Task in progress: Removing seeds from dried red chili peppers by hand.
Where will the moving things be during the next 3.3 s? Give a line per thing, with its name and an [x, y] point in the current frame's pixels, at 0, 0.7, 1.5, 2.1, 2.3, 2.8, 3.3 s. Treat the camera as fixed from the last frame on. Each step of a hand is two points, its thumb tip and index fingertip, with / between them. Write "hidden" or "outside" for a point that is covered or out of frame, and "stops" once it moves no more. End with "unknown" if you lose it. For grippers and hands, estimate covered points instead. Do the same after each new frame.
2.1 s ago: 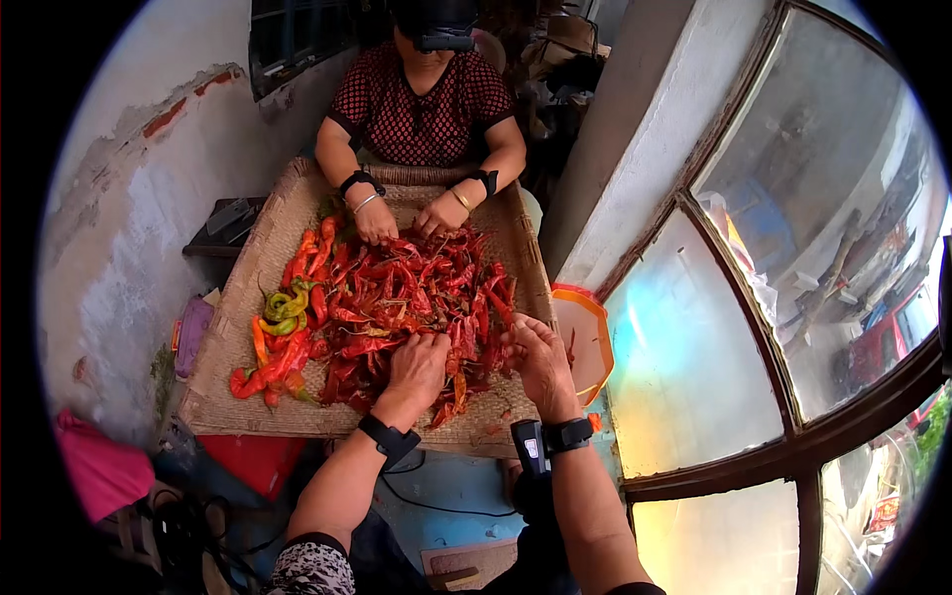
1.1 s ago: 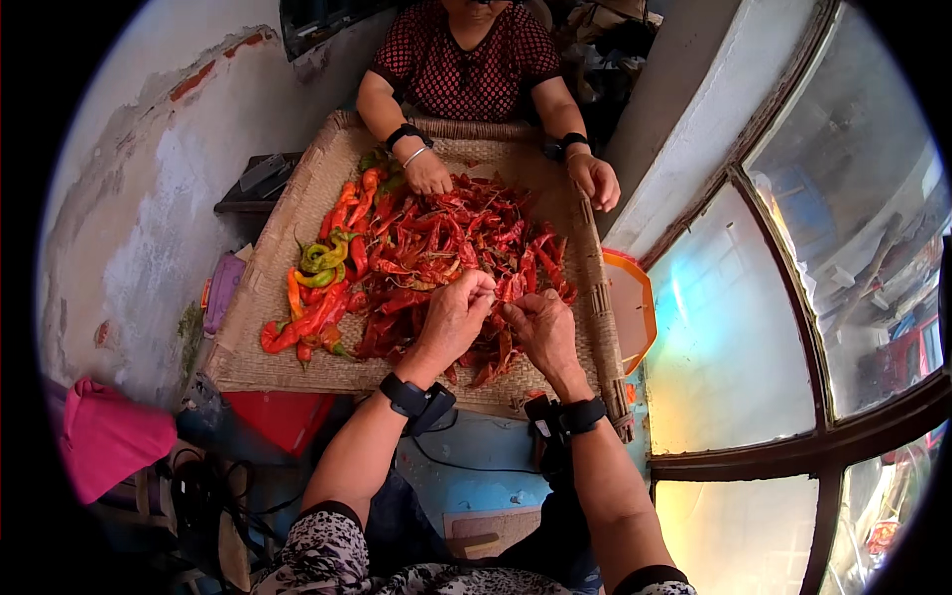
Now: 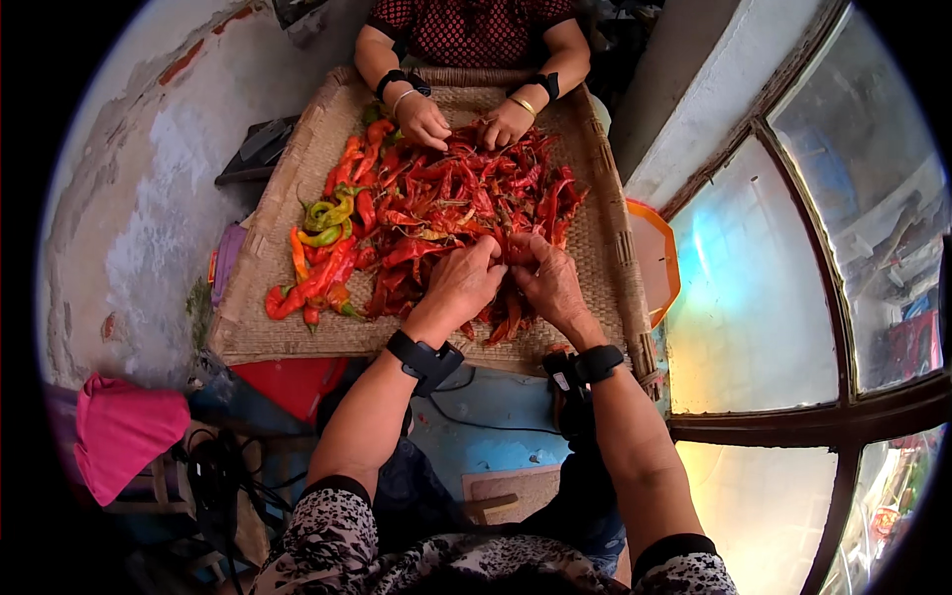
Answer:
dried red chili pepper: [501, 245] [509, 233] [517, 265] hidden hidden hidden hidden
left hand: [498, 269]/[494, 258] [519, 241]/[520, 242] [519, 247]/[517, 235] [500, 271]/[502, 256] [513, 264]/[511, 240] [476, 240]/[472, 234] [480, 249]/[475, 247]
right hand: [522, 270]/[518, 237] [516, 266]/[513, 273] [531, 262]/[533, 274] [551, 238]/[555, 220] [581, 229]/[580, 214] [570, 243]/[577, 227] [539, 237]/[544, 221]

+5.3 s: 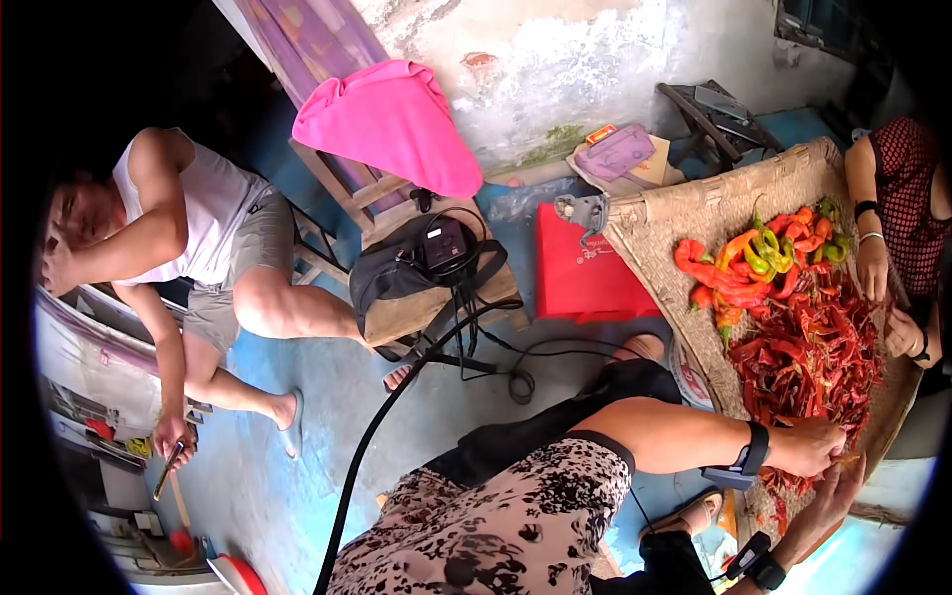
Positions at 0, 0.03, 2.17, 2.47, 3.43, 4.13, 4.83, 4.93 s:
dark red dried chili: hidden hidden hidden hidden hidden [820, 474] [800, 484] [800, 484]
orange dried chili: hidden hidden hidden hidden hidden hidden [869, 463] [874, 491]
left hand: [826, 460]/[821, 462] [827, 459]/[823, 460] [797, 479]/[799, 474] [767, 496]/[771, 497] [812, 423]/[813, 415] [829, 404]/[824, 399] [818, 418]/[813, 412] [818, 418]/[812, 412]
right hand: [842, 465]/[862, 452] [844, 464]/[862, 453] [845, 513]/[854, 516] [774, 508]/[780, 511] [836, 500]/[838, 494] [821, 479]/[823, 474] [854, 497]/[858, 488] [857, 511]/[862, 506]

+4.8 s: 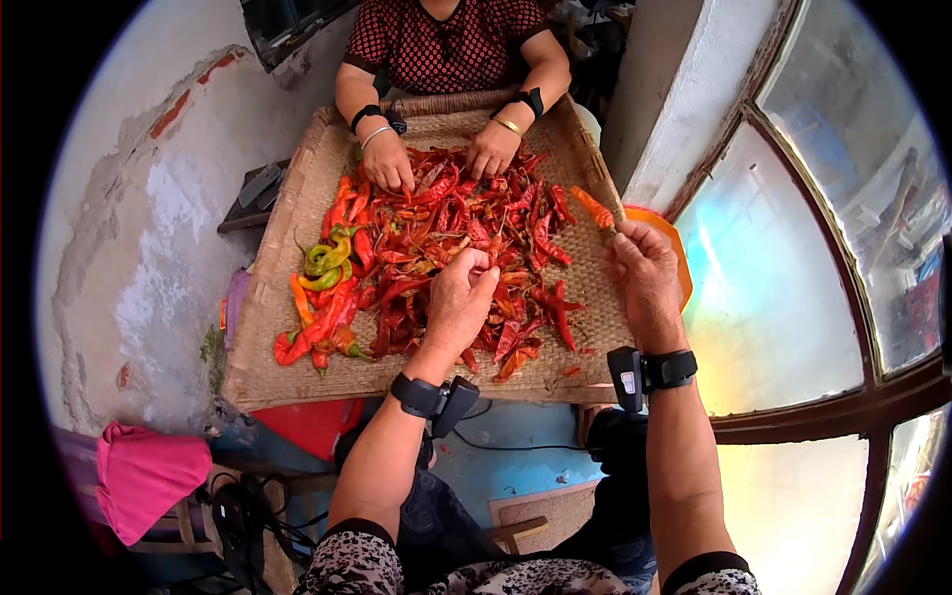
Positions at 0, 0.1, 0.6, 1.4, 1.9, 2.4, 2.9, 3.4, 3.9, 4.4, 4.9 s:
orange dried chili: [592, 207] [636, 201] hidden hidden hidden hidden hidden hidden hidden hidden hidden
broad bright red chili: hidden hidden hidden [567, 272] [528, 261] [513, 257] [514, 273] [670, 240] hidden hidden hidden
short dried red chili: hidden hidden hidden hidden hidden hidden hidden hidden hidden [533, 266] [574, 238]
left hand: [495, 272]/[488, 274] [495, 272]/[487, 275] [485, 268]/[481, 268] [503, 267]/[489, 243] [524, 287]/[518, 290] [523, 284]/[516, 284] [526, 305]/[530, 290] [518, 287]/[523, 286] [518, 297]/[518, 291] [522, 276]/[515, 262] [510, 262]/[507, 270]
right hand: [621, 236]/[616, 226] [647, 230]/[646, 220] [544, 312]/[561, 291] [569, 264]/[569, 247] [535, 274]/[535, 256] [533, 275]/[526, 274] [523, 279]/[525, 287] [629, 235]/[621, 236] [534, 257]/[552, 216] [533, 271]/[534, 248] [558, 260]/[560, 258]

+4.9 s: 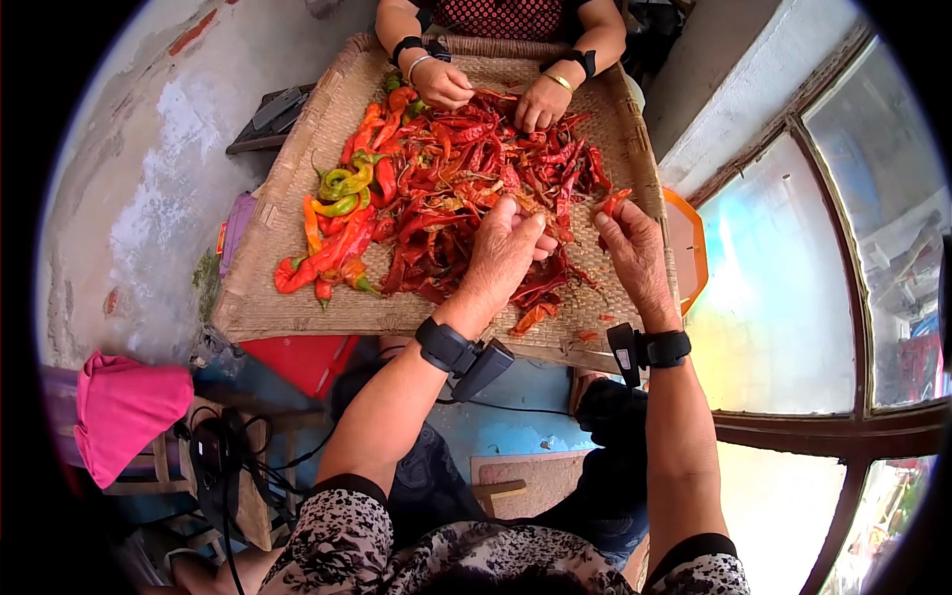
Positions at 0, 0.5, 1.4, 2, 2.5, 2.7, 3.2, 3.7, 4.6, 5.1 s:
slender dried red chili: hidden hidden [572, 228] [568, 227] [686, 274] hidden hidden hidden hidden hidden
dark shriveled chili: hidden hidden hidden hidden hidden [559, 273] [580, 265] [566, 260] hidden hidden
left hand: [543, 215]/[537, 223] [545, 210]/[543, 215] [533, 278]/[531, 268] [552, 246]/[551, 244] [532, 304]/[528, 283] [524, 288]/[523, 276] [542, 241]/[538, 221] [537, 229]/[531, 207] [552, 228]/[549, 219] [556, 237]/[552, 225]
right hand: [592, 222]/[593, 220] [555, 245]/[561, 219] [589, 248]/[591, 248] [569, 232]/[565, 244] [618, 228]/[609, 231] [574, 277]/[572, 261] [613, 256]/[611, 254] [595, 263]/[585, 258] [559, 244]/[567, 241] [549, 253]/[564, 237]

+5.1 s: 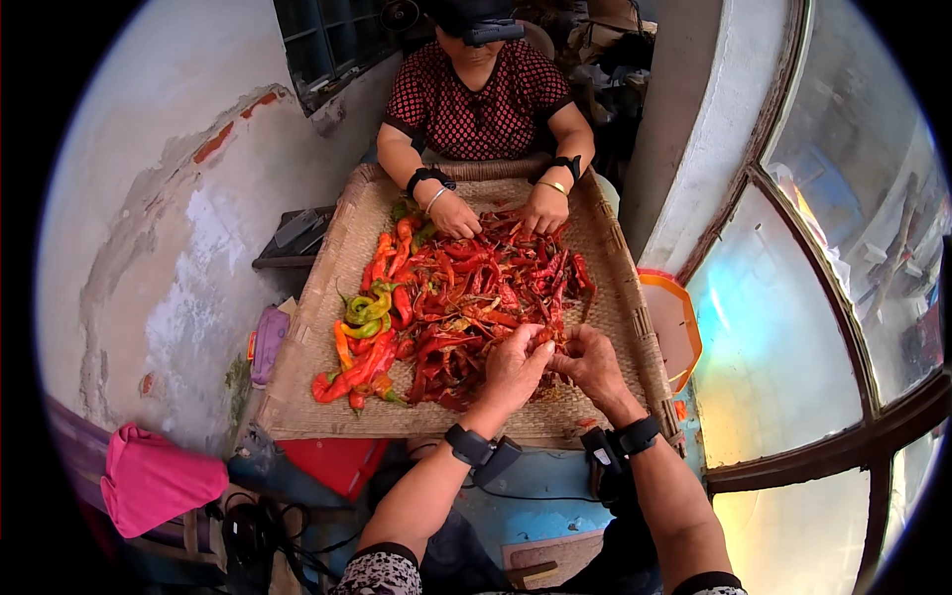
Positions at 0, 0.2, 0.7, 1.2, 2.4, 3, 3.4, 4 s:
orange-red dried chili: [547, 336] [549, 338] [643, 287] hidden hidden hidden hidden hidden
left hand: [550, 342]/[546, 332] [550, 345]/[545, 331] [537, 328]/[534, 316] [521, 322]/[518, 311] [569, 341]/[562, 335] [512, 324]/[508, 313] [510, 330]/[512, 324] [511, 335]/[511, 328]
right hand: [546, 356]/[559, 340] [548, 356]/[560, 340] [630, 299]/[629, 295] [552, 321]/[569, 301] [573, 351]/[569, 348] [641, 313]/[647, 296] [602, 333]/[601, 326] [524, 359]/[524, 330]

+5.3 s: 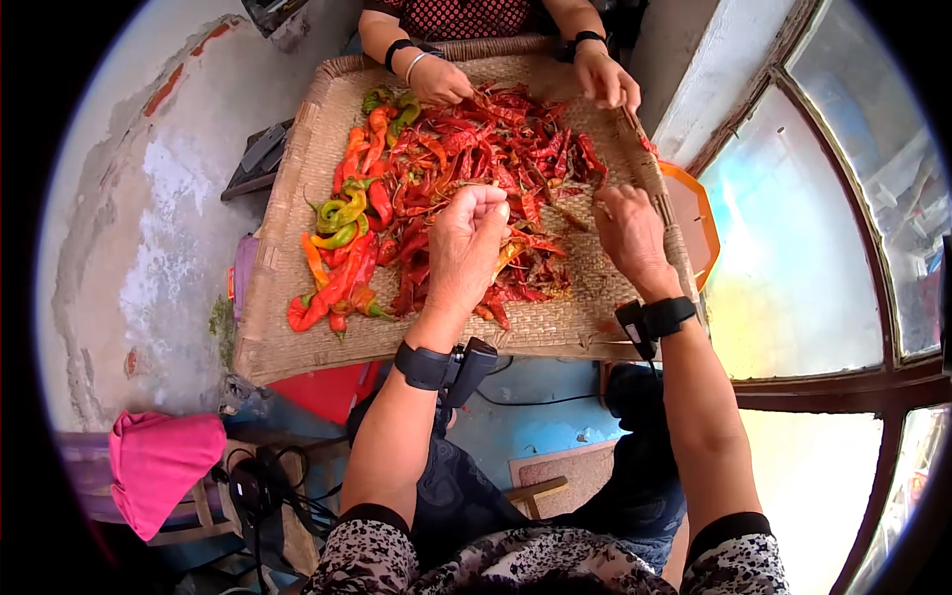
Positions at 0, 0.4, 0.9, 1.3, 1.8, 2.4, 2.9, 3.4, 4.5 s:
tapered dried red chili: hidden [544, 203] [598, 194] hidden hidden hidden hidden hidden hidden
thin dried red chili: hidden hidden hidden hidden [569, 242] [597, 208] [547, 250] hidden hidden
left hand: [501, 209]/[500, 204] [486, 206]/[487, 200] [514, 207]/[514, 202] [537, 269]/[534, 244] [495, 245]/[494, 239] [549, 246]/[539, 239] [546, 228]/[547, 222] [516, 211]/[517, 204] [569, 228]/[555, 225]
right hand: [604, 210]/[605, 200] [543, 212]/[553, 205] [603, 188]/[601, 193] [676, 207]/[688, 180] [600, 229]/[596, 224] [632, 202]/[635, 198] [551, 261]/[551, 252] [681, 204]/[691, 186] [621, 225]/[618, 224]

